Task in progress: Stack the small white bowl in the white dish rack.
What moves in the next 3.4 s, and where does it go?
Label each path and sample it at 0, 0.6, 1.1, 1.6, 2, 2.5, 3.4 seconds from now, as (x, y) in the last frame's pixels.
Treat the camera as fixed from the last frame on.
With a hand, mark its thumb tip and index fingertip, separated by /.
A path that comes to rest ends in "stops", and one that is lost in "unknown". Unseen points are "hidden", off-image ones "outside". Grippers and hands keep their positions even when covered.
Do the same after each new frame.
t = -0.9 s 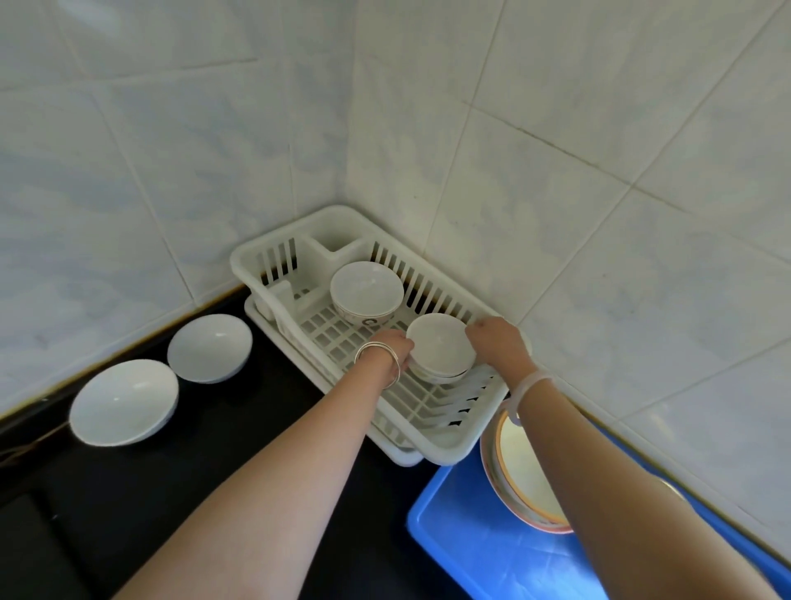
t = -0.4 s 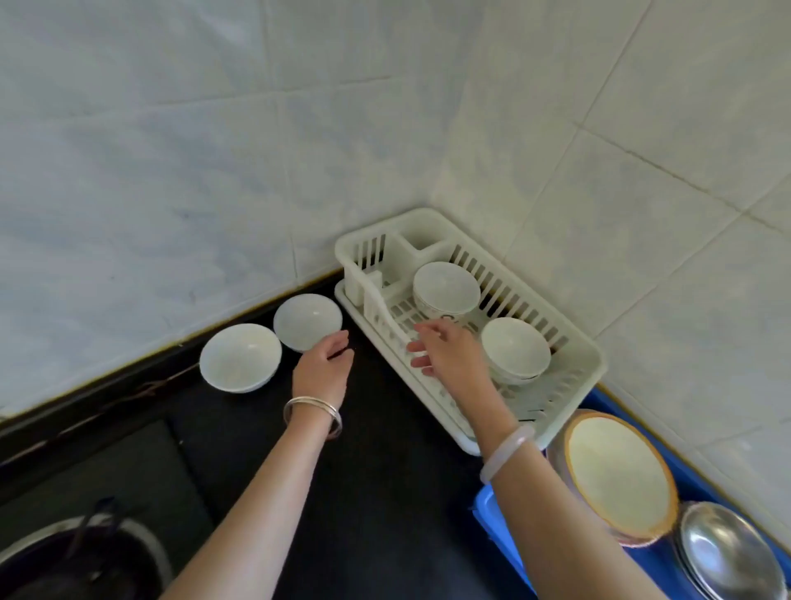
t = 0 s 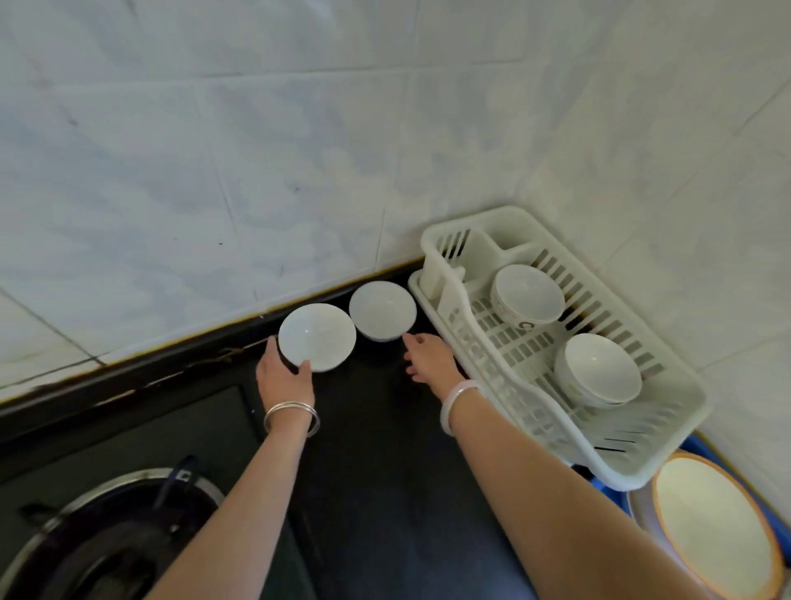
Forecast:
shallow white bowl: (316, 338) (317, 337) (315, 348) (321, 353) (335, 345) (500, 305) (519, 363)
small white bowl: (382, 310) (384, 297) (324, 320) (319, 332) (335, 324) (505, 285) (526, 348)
left hand: (307, 362)/(272, 340) (298, 361)/(280, 340) (276, 338)/(277, 336) (287, 340)/(283, 332) (299, 327)/(298, 315) (472, 275)/(468, 270) (497, 330)/(497, 329)
right hand: (406, 334)/(405, 344) (404, 321)/(402, 310) (358, 324)/(356, 327) (354, 333)/(350, 332) (366, 331)/(363, 316) (536, 302)/(535, 291) (540, 375)/(544, 374)

